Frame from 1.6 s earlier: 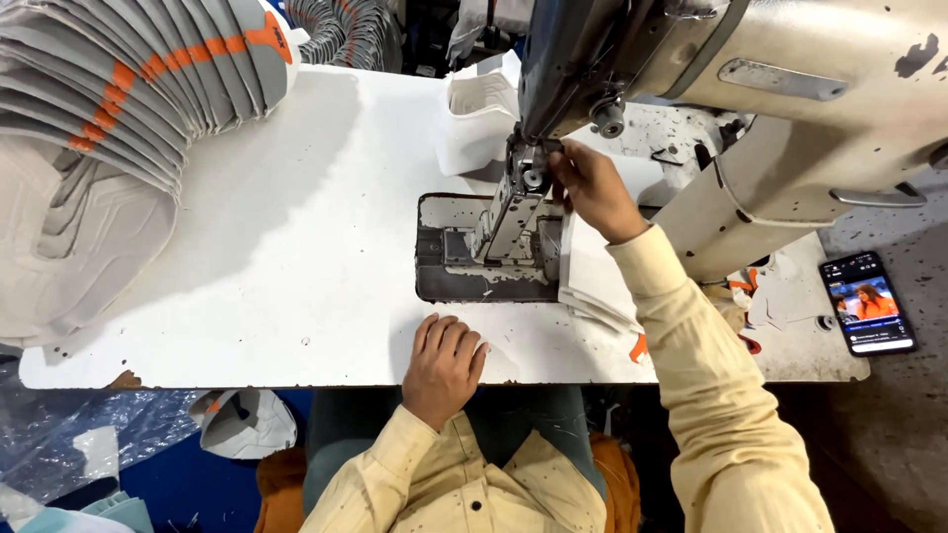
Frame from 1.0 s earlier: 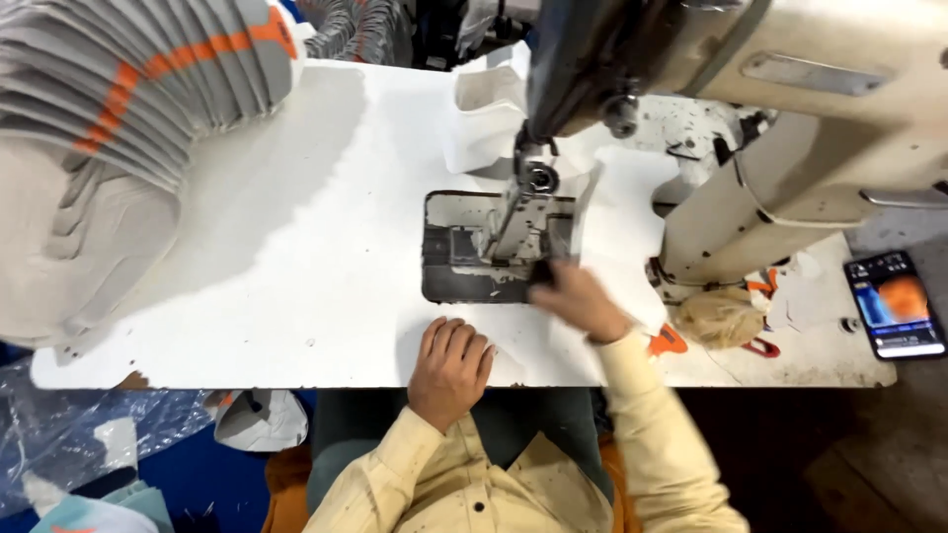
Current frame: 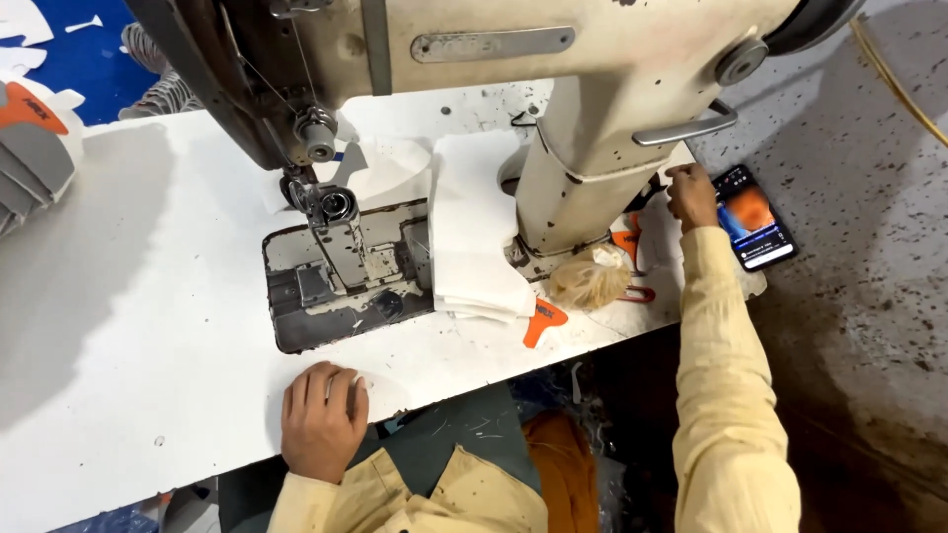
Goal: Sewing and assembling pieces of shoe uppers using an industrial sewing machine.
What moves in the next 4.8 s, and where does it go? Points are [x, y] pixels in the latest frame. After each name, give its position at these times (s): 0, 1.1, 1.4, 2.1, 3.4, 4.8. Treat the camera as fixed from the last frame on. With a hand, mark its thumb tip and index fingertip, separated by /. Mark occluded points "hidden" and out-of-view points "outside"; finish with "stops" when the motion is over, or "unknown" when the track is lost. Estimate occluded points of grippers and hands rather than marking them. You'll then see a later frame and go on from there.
left hand: [361, 383]/[352, 374] [350, 393]/[340, 386] [351, 389]/[341, 383] [348, 387]/[339, 379] [349, 378]/[345, 371] [499, 476]/[487, 474]
right hand: [677, 180]/[670, 182] [686, 145]/[678, 142] [684, 152]/[677, 146] [670, 155]/[664, 140] [682, 151]/[657, 159] [681, 211]/[653, 228]

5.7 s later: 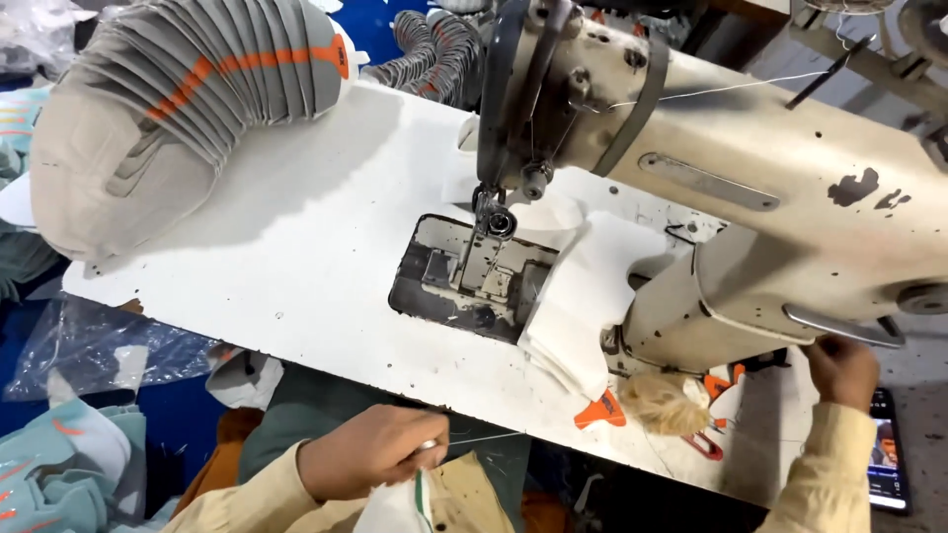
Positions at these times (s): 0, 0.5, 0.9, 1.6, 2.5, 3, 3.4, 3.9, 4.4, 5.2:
bobbin with white thread: [427, 446] [431, 482] [412, 443] [400, 460] [410, 453] [404, 461] [406, 455] [403, 457] [399, 449] [401, 445]
left hand: [443, 449]/[428, 453] [426, 488]/[424, 517] [426, 442]/[416, 468] [422, 458]/[407, 472] [430, 458]/[417, 464] [428, 461]/[412, 470] [428, 459]/[417, 468] [426, 460]/[412, 470] [422, 452]/[407, 462] [423, 450]/[412, 457]
right hand: [801, 328]/[814, 332] [812, 334]/[823, 331] [795, 346]/[797, 324] [791, 339]/[784, 326] [799, 330]/[784, 320] [789, 326]/[785, 319] [790, 309]/[775, 298] [792, 316]/[785, 298] stops

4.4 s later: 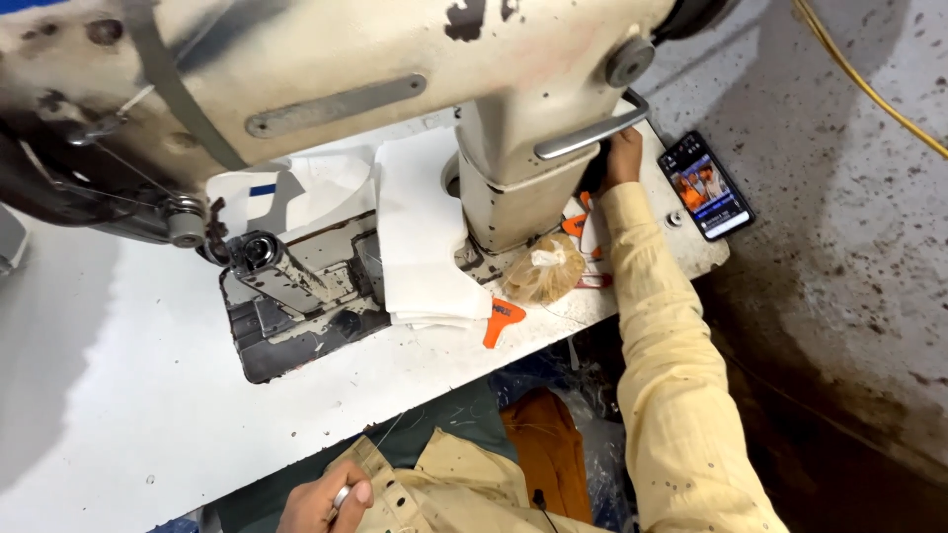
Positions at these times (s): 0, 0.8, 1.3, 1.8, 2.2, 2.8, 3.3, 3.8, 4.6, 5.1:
red-handled thread snips: [595, 281] [595, 281] [595, 281] [595, 281] [595, 281] [595, 281] [595, 281] [595, 281] [590, 301] [672, 226]
bobbin with white thread: [341, 496] [340, 491] [336, 492] [336, 495] [334, 474] [338, 463] [351, 485] [342, 500] hidden hidden
left hand: [364, 481]/[358, 498] [363, 479]/[358, 492] [357, 481]/[356, 492] [358, 482]/[353, 497] [357, 454]/[344, 469] [354, 445]/[347, 453] [372, 472]/[368, 478] [364, 484]/[359, 489] outside outside
right hand: [609, 123]/[595, 120] [614, 123]/[596, 119] [614, 125]/[598, 122] [616, 127]/[603, 126] [602, 74]/[594, 64] [627, 47]/[606, 39] [630, 113]/[623, 116] [656, 89]/[649, 95] [594, 312]/[602, 298] [673, 235]/[678, 232]

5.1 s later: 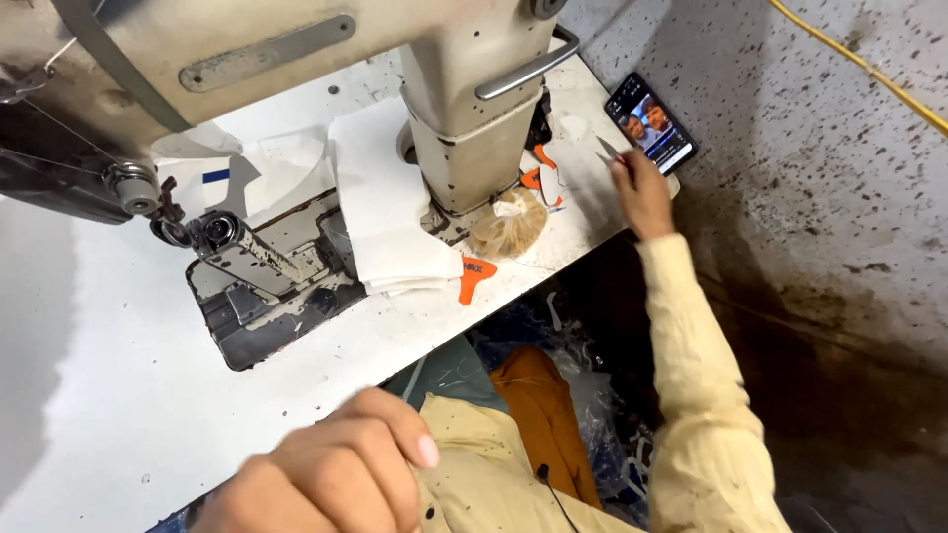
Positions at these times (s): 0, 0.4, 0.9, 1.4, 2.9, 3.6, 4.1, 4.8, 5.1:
red-handled thread snips: [615, 157] [557, 98] [554, 185] stops
bobbin with white thread: hidden hidden [279, 383] [217, 358] [149, 346] [154, 348] [109, 236] [90, 252] [148, 236]
left hand: [316, 532]/outside [159, 488]/[167, 507] [309, 376]/[299, 352] [304, 330]/[271, 293] [220, 362]/[212, 315] [196, 373]/[180, 328] [211, 395]/[233, 412] [284, 452]/[283, 453] [305, 453]/[303, 451]
right hand: [616, 165]/[621, 162] [557, 104]/[566, 107] [490, 243]/[480, 224] [336, 319]/[333, 303] [302, 311]/[290, 291] [301, 309]/[289, 291] [267, 196]/[244, 185] [281, 225]/[243, 217] [248, 189]/[251, 171]

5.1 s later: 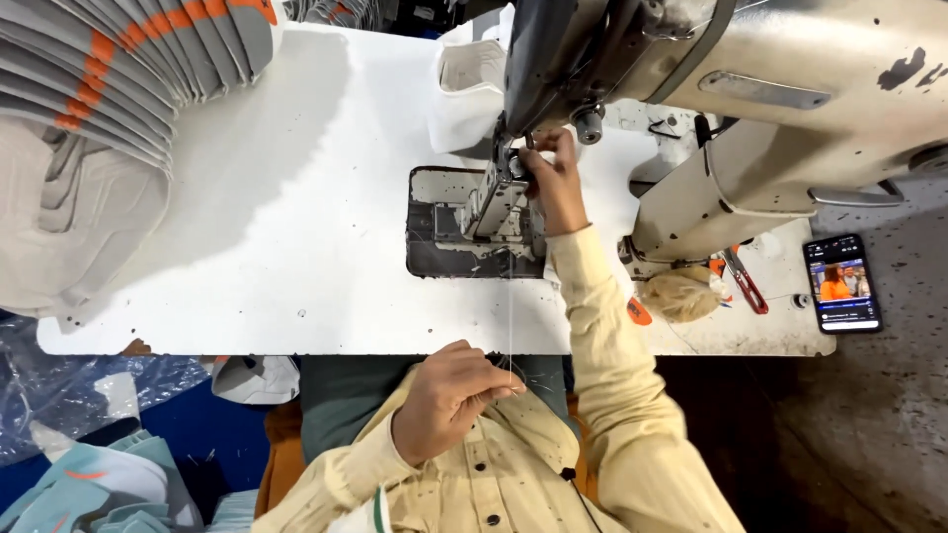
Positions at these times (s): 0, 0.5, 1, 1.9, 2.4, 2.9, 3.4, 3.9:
red-handled thread snips: [745, 281] [745, 281] [732, 259] hidden hidden [639, 379] [745, 250] [695, 262]
dark metal bobbin cover: [501, 259] [501, 259] [501, 259] [501, 259] [501, 259] [501, 259] [494, 246] [504, 299]
left hand: [507, 389]/[511, 387] [507, 309]/[523, 304] [313, 344]/[326, 338] [394, 427]/[407, 423] [381, 438]/[380, 442] [478, 311]/[487, 303] [493, 266]/[493, 250] [504, 298]/[496, 277]
right hand: [531, 157]/[541, 145] [615, 269]/[599, 270] [731, 266]/[736, 254] [494, 224]/[497, 250] [487, 229]/[488, 259] [667, 398]/[669, 400] [750, 259]/[736, 255] [534, 315]/[521, 285]

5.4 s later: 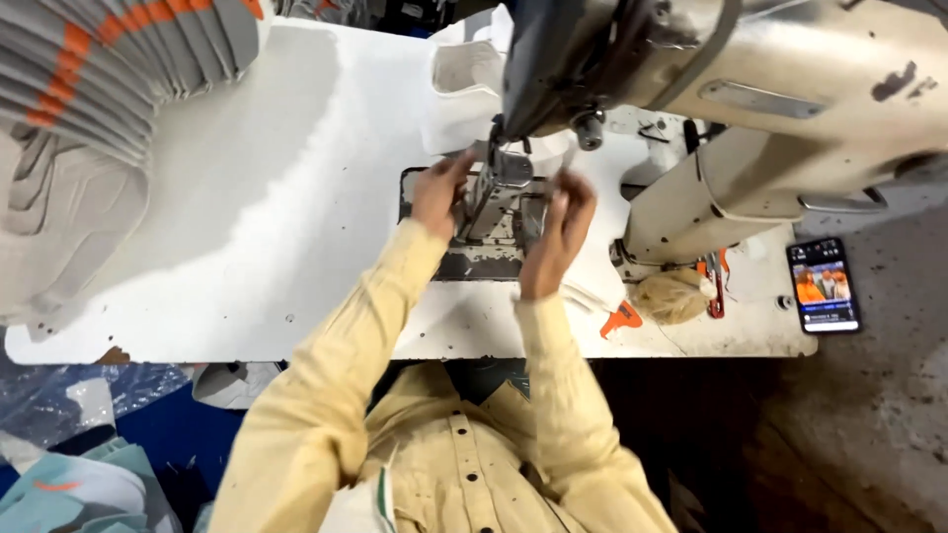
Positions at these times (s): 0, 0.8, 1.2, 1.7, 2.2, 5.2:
white shoe upper with blue tab: [456, 121] [385, 198] [398, 221] [427, 218] [467, 200] [467, 115]
left hand: [464, 156]/[466, 165] [387, 218]/[377, 193] [405, 231]/[397, 219] [432, 232]/[432, 219] [472, 197]/[475, 188] [67, 355]/[65, 359]
right hand: [561, 196]/[562, 177] [427, 255]/[428, 236] [446, 242]/[448, 220] [490, 210]/[473, 208] [536, 207]/[537, 198] [845, 136]/[863, 120]

